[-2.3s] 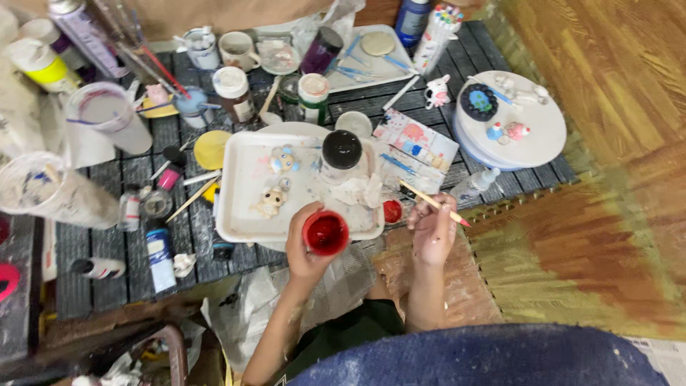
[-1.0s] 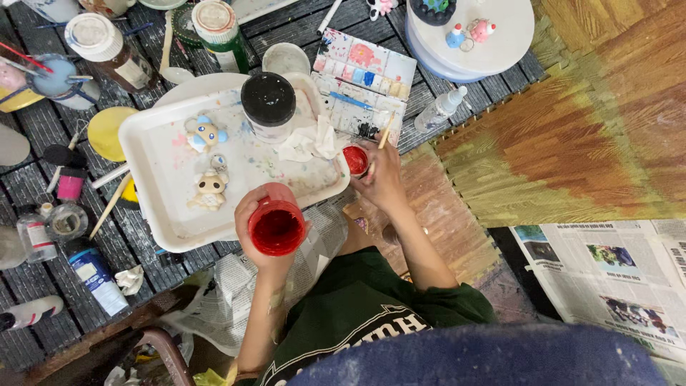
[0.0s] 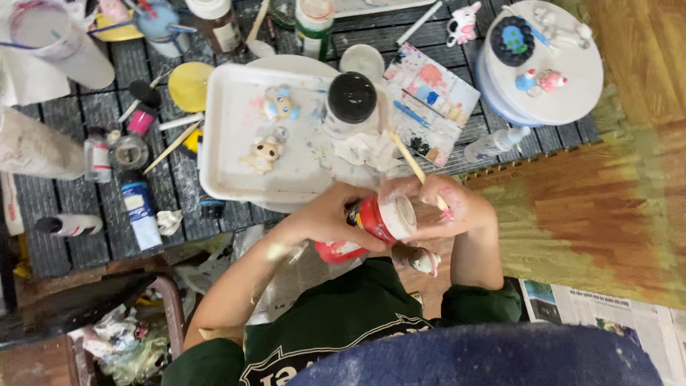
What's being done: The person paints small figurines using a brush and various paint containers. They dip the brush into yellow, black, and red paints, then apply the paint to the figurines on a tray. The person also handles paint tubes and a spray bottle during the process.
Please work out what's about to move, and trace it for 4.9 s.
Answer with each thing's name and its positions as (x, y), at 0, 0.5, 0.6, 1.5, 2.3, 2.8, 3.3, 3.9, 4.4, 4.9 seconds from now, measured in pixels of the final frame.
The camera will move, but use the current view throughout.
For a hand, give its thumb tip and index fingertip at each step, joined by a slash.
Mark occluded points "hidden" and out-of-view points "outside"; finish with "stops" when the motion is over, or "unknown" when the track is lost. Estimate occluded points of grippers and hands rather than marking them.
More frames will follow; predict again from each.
red paint jar: (359, 228) (272, 223) (251, 228) (198, 219) (181, 227) (197, 215) (182, 218) (145, 178) (147, 179) (149, 159)
white jar lid with red inside: (398, 214) (283, 202) (266, 204) (185, 208) (173, 214) (186, 209) (172, 213) (137, 168) (139, 171) (128, 156)
wooden stick with red-painted tip: (417, 170) (291, 166) (260, 147) (166, 173) (146, 168) (168, 167) (160, 166) (286, 143) (293, 139) (470, 148)
left hand: (376, 248)/(383, 213) (297, 242)/(271, 188) (276, 250)/(251, 197) (223, 222)/(160, 206) (210, 232)/(150, 215) (224, 227)/(178, 200) (209, 224)/(163, 200) (168, 174)/(109, 159) (171, 184)/(101, 168) (354, 216)/(349, 207)
right hand: (409, 241)/(424, 205) (290, 239)/(291, 192) (266, 245)/(252, 185) (173, 241)/(155, 190) (174, 249)/(167, 201) (165, 238)/(160, 195) (146, 237)/(150, 194) (317, 137)/(290, 144) (320, 130)/(302, 135) (482, 149)/(475, 152)

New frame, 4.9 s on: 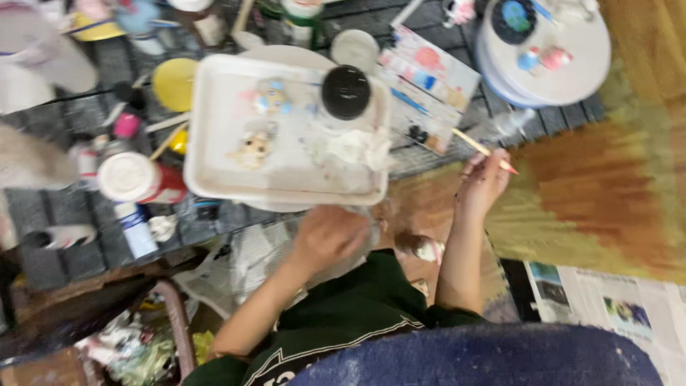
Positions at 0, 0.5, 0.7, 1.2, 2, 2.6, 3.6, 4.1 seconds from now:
wooden stick with red-painted tip: (485, 151) (468, 157) (467, 157) (467, 154) (466, 156) (468, 155) (466, 158) (478, 125)
left hand: (365, 230)/(360, 222) (423, 205)/(427, 174) (415, 195)/(419, 158) (413, 192)/(415, 158) (409, 193)/(410, 157) (407, 193)/(410, 158) (406, 191)/(411, 157) (398, 259)/(410, 236)
right hand: (497, 152)/(489, 155) (483, 157)/(478, 159) (482, 157)/(475, 159) (477, 151)/(476, 154) (470, 159)/(474, 158) (468, 156)/(476, 154) (464, 163)/(471, 156) (509, 127)/(507, 119)

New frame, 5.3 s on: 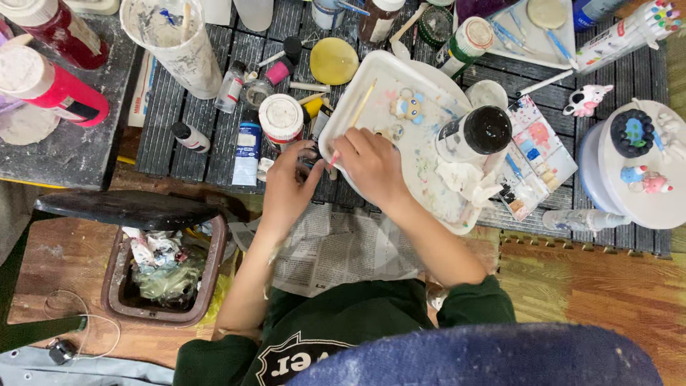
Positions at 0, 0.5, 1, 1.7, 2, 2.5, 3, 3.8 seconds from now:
wooden stick with red-painted tip: (353, 123) (465, 174) (460, 221) (450, 203) hidden hidden hidden hidden
large paint-stained white tray: (409, 142) (427, 133) (424, 122) (426, 121) (416, 158) stops
left hand: (322, 163)/(311, 143) (334, 170)/(326, 163) (342, 169)/(344, 169) (334, 156)/(337, 158) (340, 173)/(339, 175) (314, 82)/(315, 70) (313, 47)/(319, 31) outside
right hand: (338, 155)/(338, 147) (458, 175)/(475, 178) (487, 224)/(483, 226) (437, 204)/(451, 193) (449, 246)/(449, 231) (426, 72)/(431, 62) (369, 21)/(360, 19) outside

